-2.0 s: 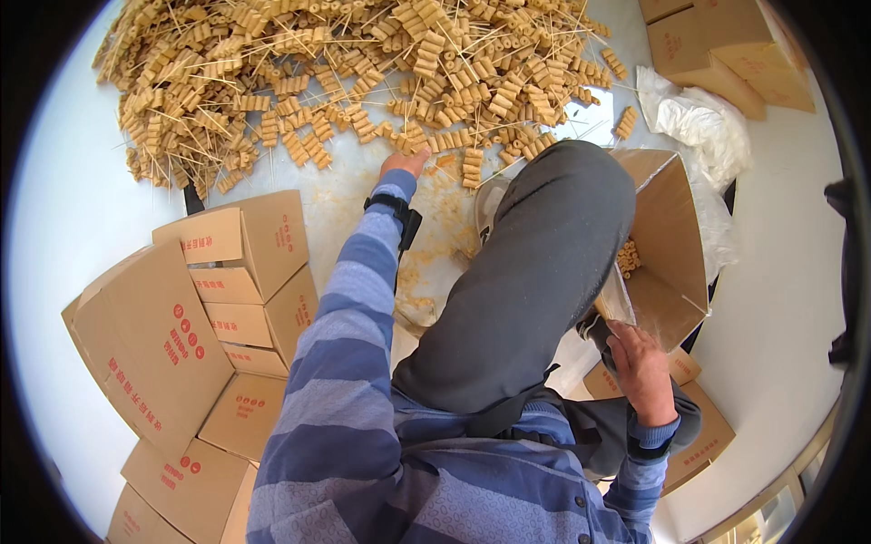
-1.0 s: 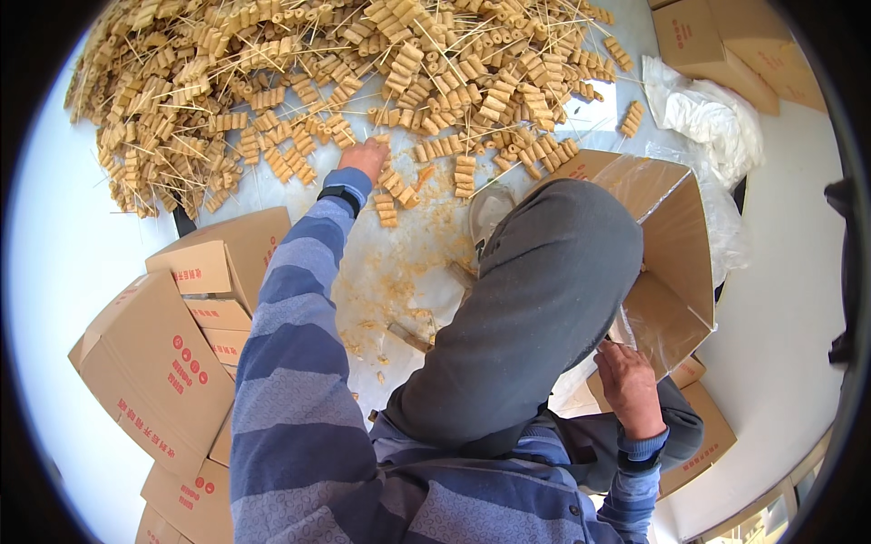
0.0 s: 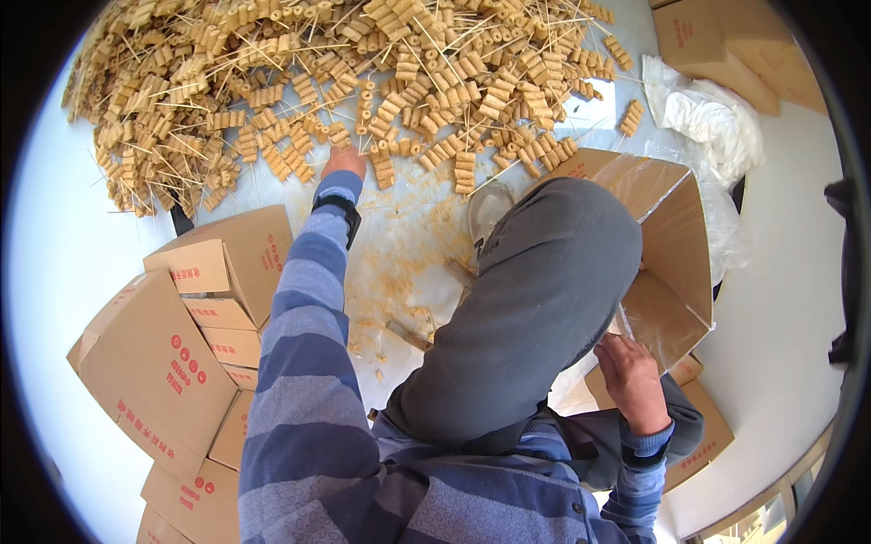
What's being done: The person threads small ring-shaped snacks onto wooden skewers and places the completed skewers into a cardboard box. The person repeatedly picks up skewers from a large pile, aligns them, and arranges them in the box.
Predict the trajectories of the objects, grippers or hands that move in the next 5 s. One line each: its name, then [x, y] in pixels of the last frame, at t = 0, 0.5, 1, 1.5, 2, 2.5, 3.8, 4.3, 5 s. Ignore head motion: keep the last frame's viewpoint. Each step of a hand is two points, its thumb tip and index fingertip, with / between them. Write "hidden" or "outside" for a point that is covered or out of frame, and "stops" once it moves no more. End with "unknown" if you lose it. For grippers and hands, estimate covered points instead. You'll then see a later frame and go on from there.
bundle of snack-ring skewers: [377, 120] [346, 109] [655, 302] [704, 266] [695, 257] [693, 248] [680, 402] [667, 413] [635, 431]
left hand: [359, 156]/[353, 153] [397, 204]/[415, 217] [517, 393]/[508, 394] [389, 123]/[366, 118] [374, 189]/[386, 161] [389, 184]/[393, 180] [621, 456]/[624, 433] [634, 450]/[665, 390] [642, 454]/[683, 391]
right hand: [601, 354]/[599, 336] [538, 376]/[546, 322] [553, 357]/[511, 353] [666, 321]/[629, 326] [660, 322]/[617, 322] [650, 308]/[607, 313] [611, 443]/[594, 430] [605, 444]/[586, 436] [587, 454]/[568, 441]

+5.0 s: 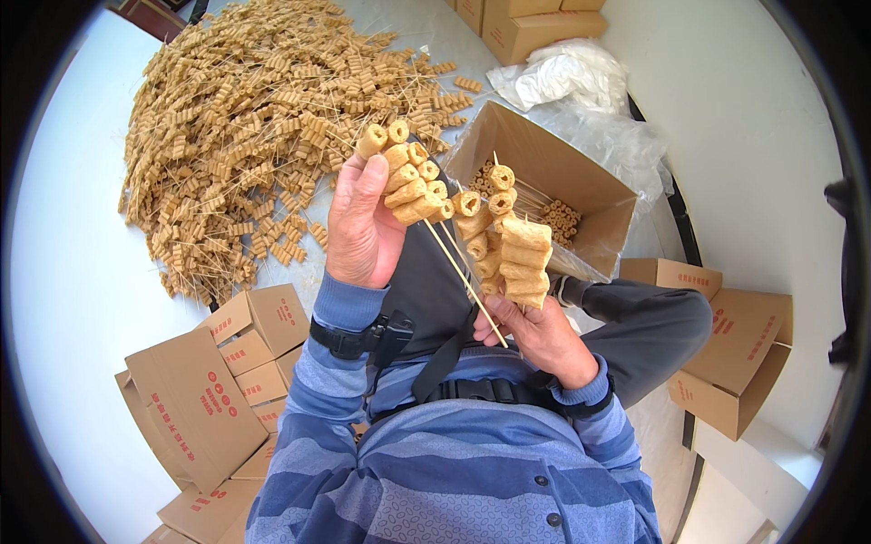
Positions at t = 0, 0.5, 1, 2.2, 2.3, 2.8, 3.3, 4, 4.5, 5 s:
bundle of snack-ring skewers: [460, 215] [486, 218] [483, 226] [459, 222] [459, 222] [456, 231] [465, 227] [467, 224] [472, 216] [491, 205]
left hand: [366, 163]/[393, 140] [391, 187]/[418, 163] [411, 208]/[467, 192] [389, 205]/[437, 181] [389, 206]/[437, 181] [401, 209]/[453, 193] [409, 208]/[465, 193] [414, 204]/[469, 185] [415, 195]/[495, 183] [443, 189]/[507, 180]
right hand: [493, 299]/[477, 302] [507, 272]/[479, 291] [496, 279]/[472, 304] [505, 281]/[499, 267] [504, 282]/[499, 265] [503, 281]/[478, 293] [503, 259]/[491, 282] [501, 265]/[517, 260] [499, 287]/[510, 269] [463, 267]/[522, 187]

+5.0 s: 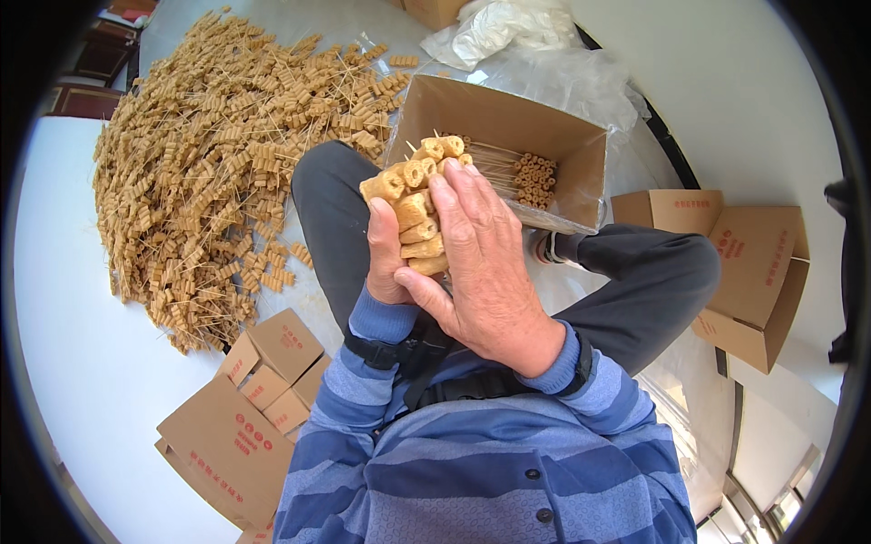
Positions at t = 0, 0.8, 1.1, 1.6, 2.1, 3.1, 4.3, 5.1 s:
bundle of snack-ring skewers: [415, 201] [424, 188] [450, 127] [512, 175] [488, 198] [485, 201] [479, 177] [479, 177]
left hand: [356, 203]/[434, 163] [414, 211]/[445, 168] [451, 125]/[460, 93] [498, 191]/[529, 159] [479, 215]/[502, 185] [481, 202]/[493, 185] [288, 127]/[284, 94] [233, 205]/[254, 214]
right hand: [404, 277]/[436, 175] [428, 253]/[451, 173] [457, 256]/[505, 163] [547, 253]/[554, 217] [542, 262]/[544, 226] [536, 271]/[538, 239] [513, 272]/[509, 253] [473, 284]/[469, 268]

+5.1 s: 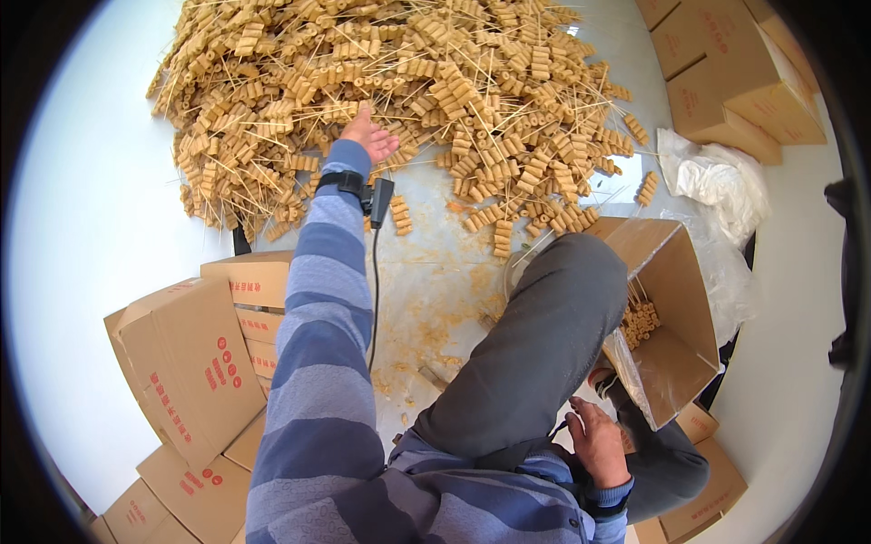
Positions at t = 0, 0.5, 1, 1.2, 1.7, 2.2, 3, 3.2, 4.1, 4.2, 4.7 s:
bundle of snack-ring skewers: hidden hidden hidden [326, 88] [355, 109] [455, 121] [671, 344] [660, 319] [639, 316] [641, 319] [669, 347]
left hand: [369, 106]/[379, 129] [329, 126]/[307, 138] [337, 86]/[323, 116] [330, 112]/[330, 123] [360, 156]/[370, 167] [437, 245]/[472, 263] [398, 241]/[400, 247] [396, 251]/[397, 261] [431, 201]/[440, 205] [432, 203]/[442, 209] [526, 380]/[522, 378]
right hand: [571, 419]/[576, 402] [571, 414]/[577, 401] [569, 414]/[576, 402] [569, 409]/[575, 401] [581, 408]/[585, 391] [604, 410]/[594, 376] [617, 410]/[597, 392] [625, 385]/[593, 379] [594, 372]/[559, 379] [597, 374]/[560, 380] [620, 389]/[583, 356]

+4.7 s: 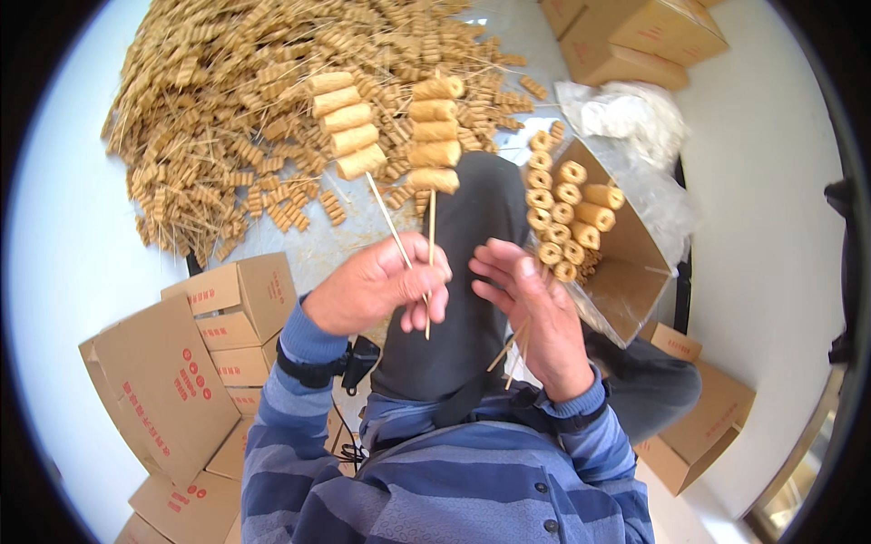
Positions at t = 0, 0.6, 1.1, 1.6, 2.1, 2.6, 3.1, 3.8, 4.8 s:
bundle of snack-ring skewers: [568, 211] [634, 303] [622, 330] [613, 322] [610, 348] [593, 347] [591, 346] [592, 330] [580, 331]
left hand: [433, 270]/[435, 277] [539, 410]/[538, 396] [586, 301]/[620, 279] [583, 322]/[608, 275] [582, 338]/[619, 273] [563, 349]/[612, 271] unknown
right hand: [531, 260]/[489, 247] [606, 362]/[571, 377] [587, 382]/[549, 384] [578, 371]/[542, 361] [588, 404]/[528, 393] [578, 387]/[539, 382] [577, 399]/[538, 409] [593, 369]/[562, 378] [571, 369]/[556, 364]

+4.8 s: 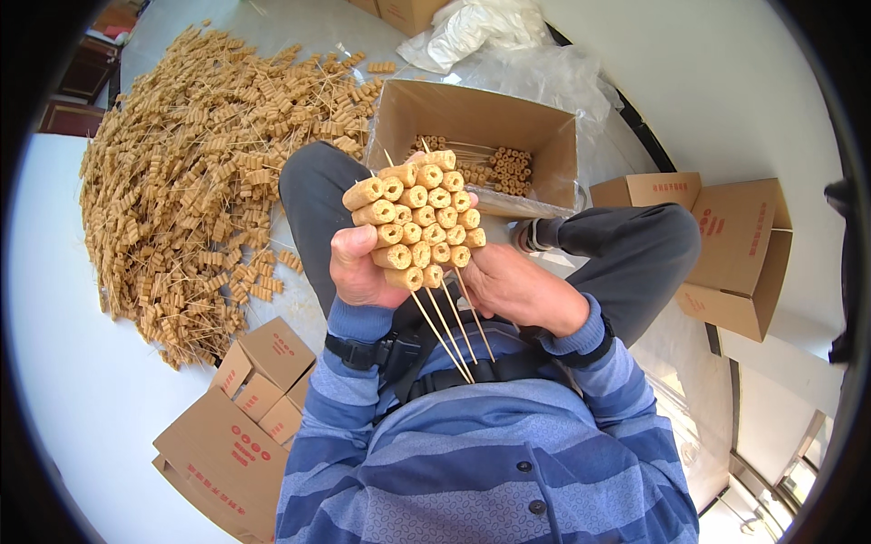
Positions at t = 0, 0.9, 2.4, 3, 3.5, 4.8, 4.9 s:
bundle of snack-ring skewers: [416, 218] [503, 129] [432, 49] [465, 75] [494, 144] [463, 181] [462, 181]
left hand: [367, 228]/[432, 158] [506, 149]/[512, 99] [447, 55]/[418, 18] [463, 99]/[453, 41] [477, 165]/[510, 120] [461, 179]/[483, 152] [464, 179]/[483, 150]
right hand: [457, 259]/[454, 264] [506, 256]/[502, 246] [488, 166]/[481, 155] [480, 182]/[472, 177] [467, 181]/[460, 177] [480, 198]/[478, 200] [481, 197]/[480, 200]

